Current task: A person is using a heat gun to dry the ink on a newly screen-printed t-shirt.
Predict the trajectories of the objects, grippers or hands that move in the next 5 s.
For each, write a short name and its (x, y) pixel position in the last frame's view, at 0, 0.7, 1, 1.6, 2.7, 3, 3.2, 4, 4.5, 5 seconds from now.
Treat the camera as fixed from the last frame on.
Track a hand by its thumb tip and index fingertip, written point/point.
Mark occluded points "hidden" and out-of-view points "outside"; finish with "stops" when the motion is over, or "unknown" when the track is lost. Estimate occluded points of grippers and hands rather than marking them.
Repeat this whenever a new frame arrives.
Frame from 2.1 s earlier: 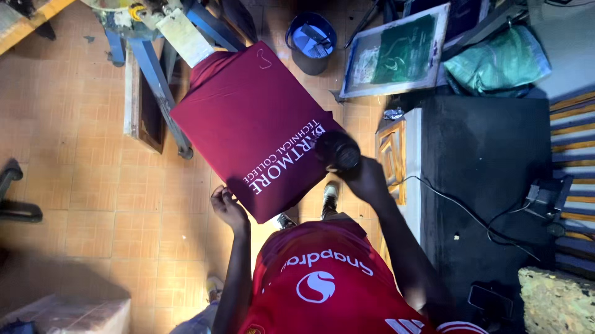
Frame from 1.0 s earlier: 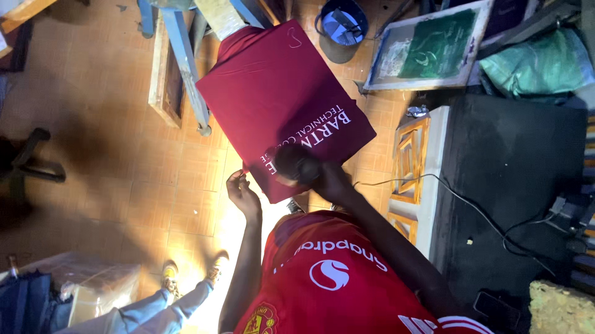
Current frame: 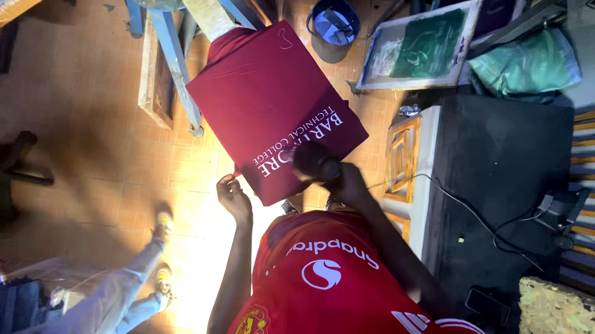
black hair dryer (heat gun): (317, 163) (365, 124) (312, 143) (365, 118) (320, 156) (363, 125) (339, 156) (342, 138) (283, 178) (307, 146)
left hand: (234, 183)/(231, 177) (226, 180)/(225, 172) (233, 177)/(233, 168) (229, 180)/(232, 175) (235, 183)/(231, 179) (239, 187)/(236, 183) (233, 190)/(232, 188) (232, 197)/(226, 184) (226, 193)/(224, 186) (241, 189)/(244, 187)
right hand: (321, 185)/(326, 177) (347, 151)/(362, 135) (302, 169)/(312, 145) (353, 141)/(365, 138) (329, 173)/(335, 169) (349, 160)/(355, 153) (336, 179)/(343, 171) (335, 158)/(348, 157) (288, 193)/(296, 186) (316, 165)/(325, 168)

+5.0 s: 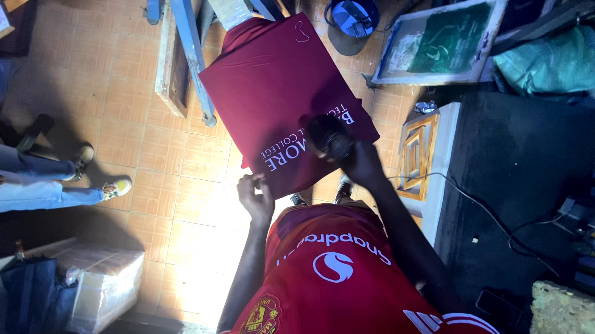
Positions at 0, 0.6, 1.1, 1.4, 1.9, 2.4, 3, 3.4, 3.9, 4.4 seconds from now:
black hair dryer (heat gun): (329, 137) (334, 160) (371, 128) (336, 154) (352, 143) (440, 129) (447, 91) (396, 116) (395, 117) (354, 145)
maroon printed t-shirt: (285, 102) (285, 102) (286, 105) (273, 115) (168, 145) (71, 122) (42, 24) stops
maroon printed t-shirt: hidden hidden hidden hidden hidden outside (321, 68) (303, 82) (298, 89) (291, 97)
left hand: (261, 178)/(265, 177) (259, 187)/(261, 184) (270, 180)/(272, 178) (284, 180)/(286, 177) (295, 171)/(300, 169) (320, 156)/(326, 153) (337, 149)/(333, 131) (318, 159)/(314, 145) (308, 157)/(305, 142) (290, 155)/(273, 140)
right hand: (338, 157)/(347, 160) (333, 170)/(347, 172) (346, 161)/(356, 159) (334, 173)/(343, 167) (339, 167)/(333, 162) (403, 140)/(405, 136) (420, 112)/(425, 116) (381, 138)/(395, 134) (383, 134)/(398, 132) (350, 163)/(362, 155)

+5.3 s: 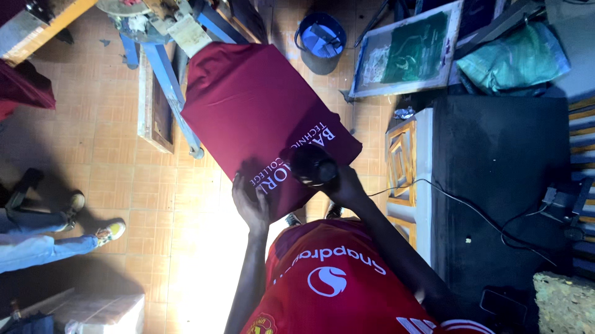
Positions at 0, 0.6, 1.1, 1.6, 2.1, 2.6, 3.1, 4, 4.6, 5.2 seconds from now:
black hair dryer (heat gun): (313, 167) (354, 136) (295, 176) (293, 191) (326, 167) (273, 205) (328, 152) (279, 185) (339, 136) (291, 169)
left hand: (257, 188)/(243, 177) (231, 199)/(230, 193) (235, 204)/(234, 196) (225, 212)/(221, 208) (228, 205)/(229, 203) (233, 211)/(225, 207) (239, 211)/(229, 205) stops
right hand: (315, 184)/(324, 174) (344, 161)/(356, 154) (299, 197)/(301, 177) (299, 207)/(309, 198) (323, 185)/(336, 184) (278, 212)/(288, 200) (336, 169)/(342, 167) (293, 188)/(303, 188) (335, 155)/(344, 155) (292, 188)/(300, 181)

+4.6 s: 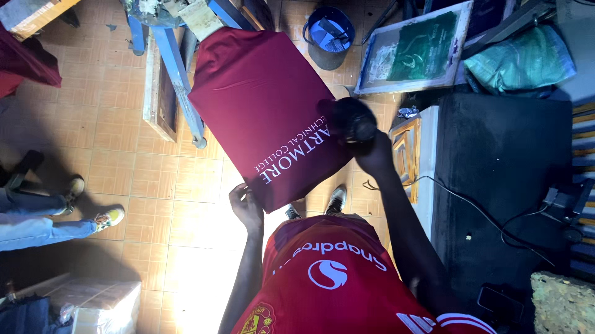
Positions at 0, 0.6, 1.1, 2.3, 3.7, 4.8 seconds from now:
black hair dryer (heat gun): (351, 121) (303, 151) (346, 128) (342, 147) (312, 168) (346, 142)
left hand: (249, 193)/(243, 185) (248, 194)/(240, 187) (255, 193)/(249, 182) (256, 189)/(252, 183) (237, 189)/(232, 184) (242, 190)/(241, 186)
right hand: (347, 139)/(354, 141) (303, 171)/(310, 164) (337, 156)/(344, 157) (341, 167)/(350, 165) (318, 185)/(325, 180) (341, 154)/(356, 158)

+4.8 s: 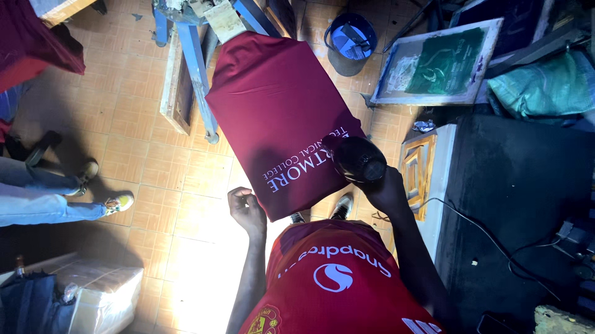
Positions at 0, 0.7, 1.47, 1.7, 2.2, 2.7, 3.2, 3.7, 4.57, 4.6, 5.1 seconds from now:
black hair dryer (heat gun): (359, 160) (340, 171) (377, 148) (370, 164) (371, 152) (333, 180) (393, 164) (432, 165) (354, 171) (352, 170) (384, 142)
maroon printed t-shirt: (32, 48) (32, 48) (32, 48) (32, 48) (32, 48) (28, 32) hidden hidden hidden hidden hidden
maroon printed t-shirt: (284, 122) (284, 122) (284, 122) (284, 122) (276, 125) (222, 149) (127, 158) (68, 135) (36, 53) stops
maroon printed t-shirt: hidden hidden hidden hidden hidden hidden (437, 16) (378, 49) (301, 113) (300, 114) (286, 121)
rotating screen-printing carousel: (184, 7) (184, 7) (184, 7) (184, 7) (181, 13) (187, 13) outside outside (191, 8) (190, 9) (178, 21)
left hand: (250, 198)/(250, 194) (256, 194)/(257, 191) (257, 193)/(250, 183) (260, 194)/(251, 185) (256, 194)/(246, 185) (232, 195)/(226, 189) (293, 182)/(298, 179) (319, 177)/(321, 166) (285, 193)/(279, 180) (284, 193)/(279, 181) (269, 194)/(267, 186)
right hand: (353, 171)/(367, 177) (344, 189)/(354, 189) (348, 184)/(363, 182) (351, 186)/(373, 185) (353, 170)/(371, 166) (336, 196)/(340, 192) (355, 184)/(358, 181) (395, 175)/(392, 177) (355, 185)/(363, 183) (353, 184)/(360, 182) (377, 162)/(384, 163)

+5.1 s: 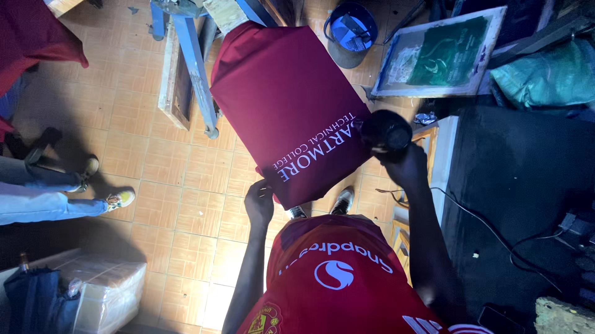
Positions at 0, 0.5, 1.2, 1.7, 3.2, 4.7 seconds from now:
black hair dryer (heat gun): (386, 134) (310, 178) (363, 129) (313, 171) (287, 188) (314, 176)
left hand: (271, 188)/(269, 180) (261, 191)/(264, 182) (259, 196)/(261, 188) (254, 196)/(254, 190) (251, 194)/(251, 192) (256, 195)/(251, 190)
right hand: (379, 155)/(387, 156) (315, 197)/(321, 188) (346, 154)/(359, 154) (317, 185)/(327, 182) (294, 205)/(305, 192) (317, 195)/(326, 186)

